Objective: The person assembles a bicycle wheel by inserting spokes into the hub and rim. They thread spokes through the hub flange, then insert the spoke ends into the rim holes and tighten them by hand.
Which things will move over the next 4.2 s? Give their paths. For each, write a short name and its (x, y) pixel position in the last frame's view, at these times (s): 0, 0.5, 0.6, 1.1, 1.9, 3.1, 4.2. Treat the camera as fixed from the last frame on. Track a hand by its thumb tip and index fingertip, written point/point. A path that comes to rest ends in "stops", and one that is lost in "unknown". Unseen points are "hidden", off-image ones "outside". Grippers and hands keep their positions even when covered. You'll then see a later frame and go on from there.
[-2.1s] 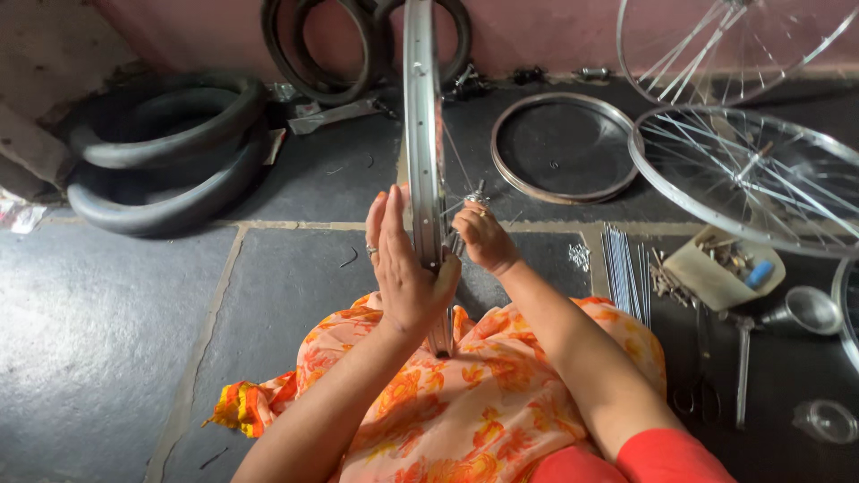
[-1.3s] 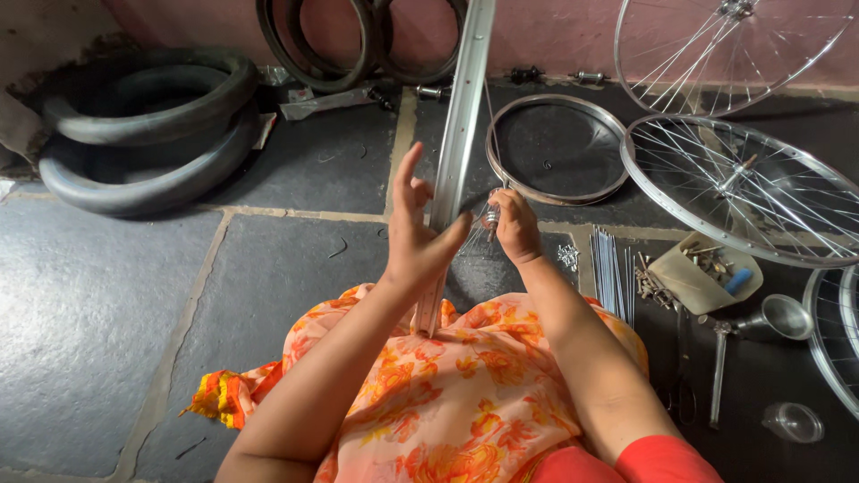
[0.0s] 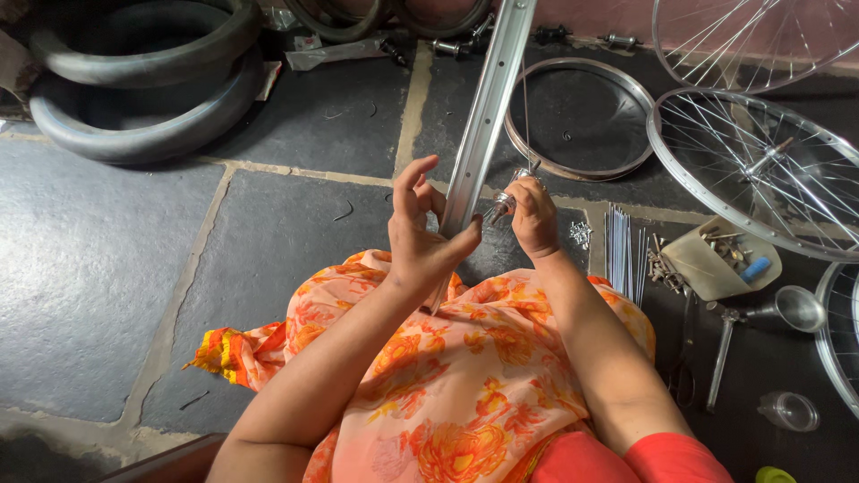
silver bicycle rim: (482, 131) (482, 132) (481, 133) (482, 131) (437, 132) (400, 139) (443, 154)
chrome wheel hub with spokes: (509, 197) (507, 196) (507, 198) (509, 201) (462, 216) (480, 210) (483, 212)
thin metal spoke: hidden hidden hidden hidden hidden (389, 216) (417, 227)
left hand: (474, 220)/(431, 158) (475, 218)/(431, 158) (473, 219)/(429, 159) (472, 220)/(423, 163) (463, 220)/(436, 177) (430, 225)/(418, 192) (451, 230)/(447, 215)
right hand: (514, 193)/(510, 188) (518, 188)/(511, 182) (515, 191)/(509, 186) (520, 190)/(512, 187) (469, 208)/(461, 198) (490, 220)/(506, 203) (495, 238)/(511, 205)

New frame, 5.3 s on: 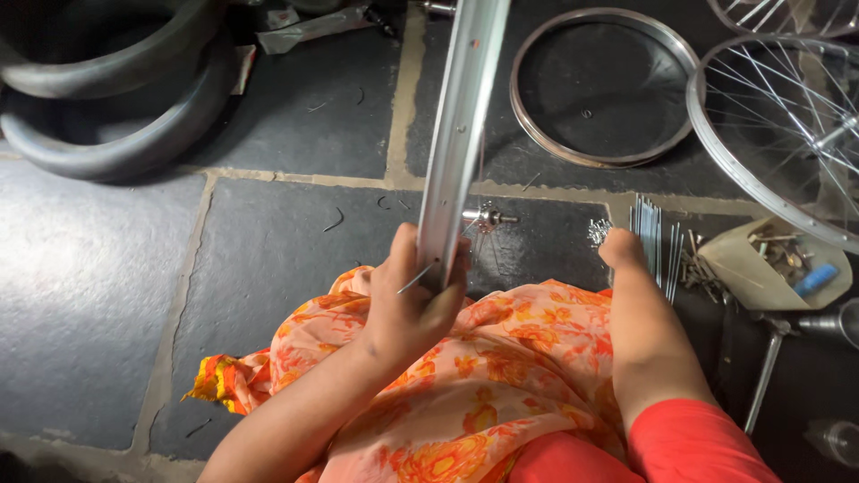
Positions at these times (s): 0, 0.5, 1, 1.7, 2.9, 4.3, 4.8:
silver bicycle rim: (455, 141) (472, 114) (465, 115) (474, 89) (457, 96) (438, 159) (425, 142)
chrome wheel hub with spokes: (478, 216) (482, 213) hidden hidden hidden (469, 206) (469, 199)
thin metal spoke: (419, 275) (441, 241) hidden hidden hidden hidden hidden
left hand: (457, 269)/(446, 248) (473, 237)/(449, 227) (473, 217)/(446, 200) (480, 214)/(462, 197) (464, 219)/(454, 194) (460, 212)/(431, 208) (453, 211)/(429, 204)
right hand: (598, 243)/(602, 235) (592, 195)/(599, 199) (451, 260)/(427, 260) (415, 247)/(446, 232) (431, 244)/(440, 240) (470, 214)/(480, 222) (463, 196)/(469, 193)

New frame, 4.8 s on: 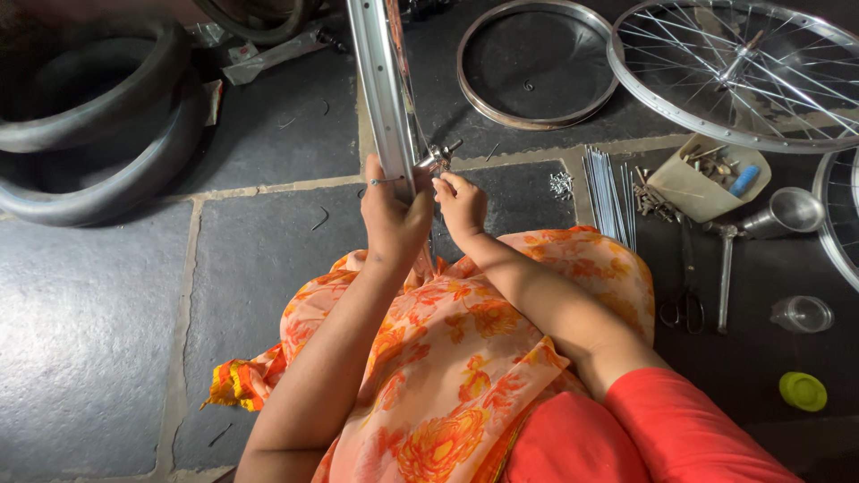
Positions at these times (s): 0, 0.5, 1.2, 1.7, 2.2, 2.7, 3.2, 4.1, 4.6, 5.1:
silver bicycle rim: (387, 114) (396, 86) (422, 71) (438, 92) (444, 107) (443, 110) (431, 119) (383, 139) (384, 125) (410, 105)
chrome wheel hub with spokes: (434, 158) (434, 127) (444, 101) (461, 138) (423, 132) (462, 139) (445, 146) (412, 135) (410, 132) (393, 144)
thin metal spoke: (442, 172) (441, 161) (450, 168) (475, 175) (467, 164) hidden hidden (407, 191) hidden hidden
left hand: (422, 172)/(400, 168) (423, 113)/(399, 93) (444, 156)/(426, 154) (456, 188)/(439, 162) (451, 218)/(433, 204) (448, 218)/(425, 216) (442, 221)/(421, 193) (419, 240)/(407, 217) (415, 237)/(407, 212) (432, 211)/(429, 183)
right hand: (433, 177)/(438, 174) (440, 177)/(448, 179) (447, 198)/(444, 205) (493, 191)/(490, 199) (451, 158)/(448, 160) (448, 173)/(444, 178) (441, 176)/(431, 185) (569, 204)/(567, 196) (557, 191)/(561, 196) (453, 185)/(450, 172)

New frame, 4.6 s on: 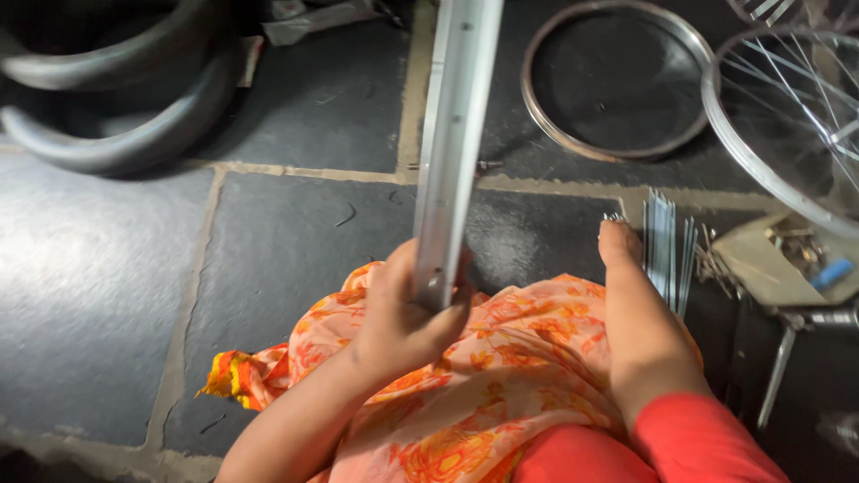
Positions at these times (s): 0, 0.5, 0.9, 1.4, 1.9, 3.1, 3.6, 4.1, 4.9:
silver bicycle rim: (450, 154) (483, 134) (474, 117) (476, 126) (484, 127) (462, 132) (459, 137) (456, 154) (432, 149)
chrome wheel hub with spokes: (478, 168) (454, 174) (444, 179) (445, 179) (450, 178) (477, 167) (477, 174) (482, 172) (466, 169)
left hand: (459, 290)/(457, 261) (482, 257)/(486, 226) (480, 245)/(478, 209) (488, 247)/(482, 213) (495, 254)/(484, 225) (478, 253)/(467, 231) (484, 255)/(470, 230) (475, 262)/(465, 241) (450, 251)/(453, 226)
right hand: (604, 219)/(607, 224) (526, 261)/(529, 250) (469, 263)/(460, 263) (469, 269)/(466, 270) (467, 280)/(477, 275) (448, 278)/(458, 268) (454, 300)/(457, 280) (436, 286)/(462, 275) (471, 151)/(476, 161)

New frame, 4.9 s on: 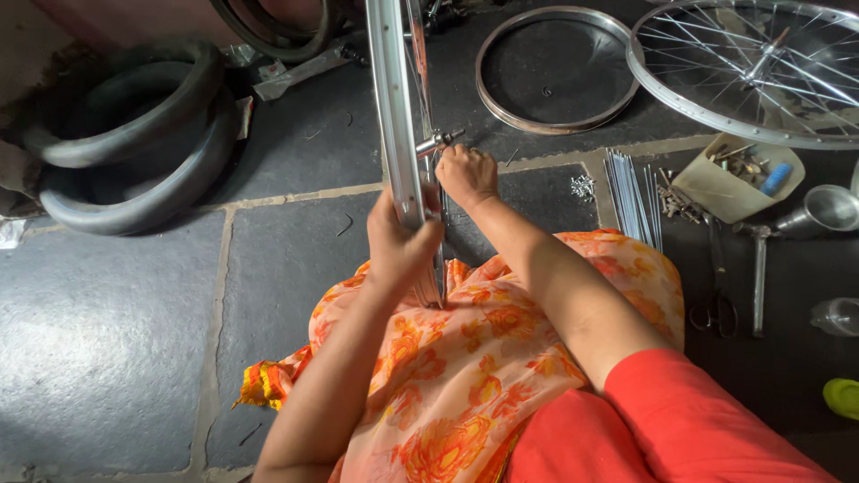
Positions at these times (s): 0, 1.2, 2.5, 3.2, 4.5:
silver bicycle rim: (399, 134) (434, 117) (442, 134) (433, 147) (456, 122)
chrome wheel hub with spokes: (429, 145) (473, 145) (461, 144) (455, 123) (429, 140)
thin metal spoke: hidden (498, 154) (469, 174) (457, 170) hidden
left hand: (431, 218)/(429, 195) (467, 193)/(448, 159) (466, 220)/(451, 179) (465, 230)/(460, 205) (487, 209)/(479, 185)
right hand: (441, 151)/(448, 159) (505, 164)/(498, 167) (453, 165)/(444, 172) (596, 203)/(593, 197) (480, 208)/(459, 193)

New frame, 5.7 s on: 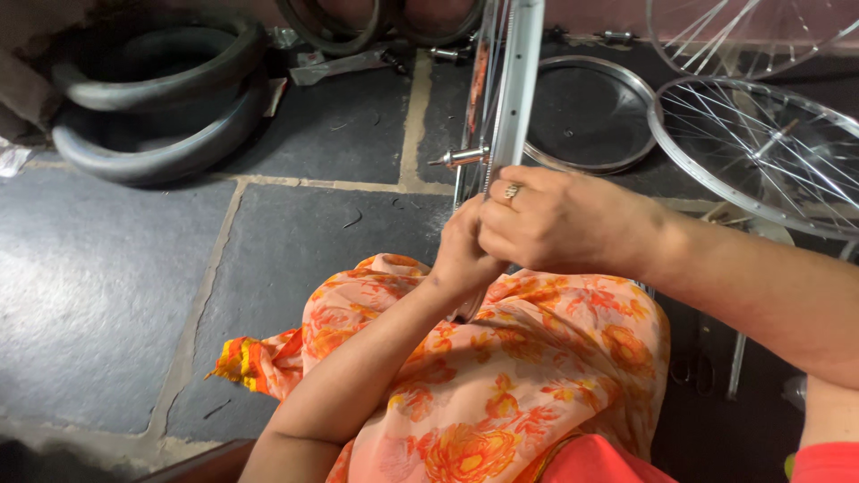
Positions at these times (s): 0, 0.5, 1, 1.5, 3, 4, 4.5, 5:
silver bicycle rim: (507, 134) (476, 130) (427, 146) (432, 121) (471, 128) (472, 139) (452, 153) (428, 151)
chrome wheel hub with spokes: (468, 157) (452, 156) (458, 150) (461, 133) (452, 156) (496, 159) (476, 159) (469, 147)
thin metal spoke: hidden hidden (459, 183) (466, 173) hidden (490, 182) (477, 192) (466, 176)
left hand: (514, 239)/(508, 210) (494, 229)/(480, 207) (451, 233)/(451, 210) (452, 155)/(455, 123) (492, 207)/(477, 194) (490, 216)/(475, 199) (475, 240)/(476, 207) (458, 245)/(461, 222)
right hand: (510, 230)/(511, 224) (478, 218)/(496, 209) (445, 166)/(465, 176) (463, 181)/(468, 189) (478, 164)/(462, 170) (486, 175)/(469, 185) (501, 213)/(498, 212) (594, 258)/(592, 251)

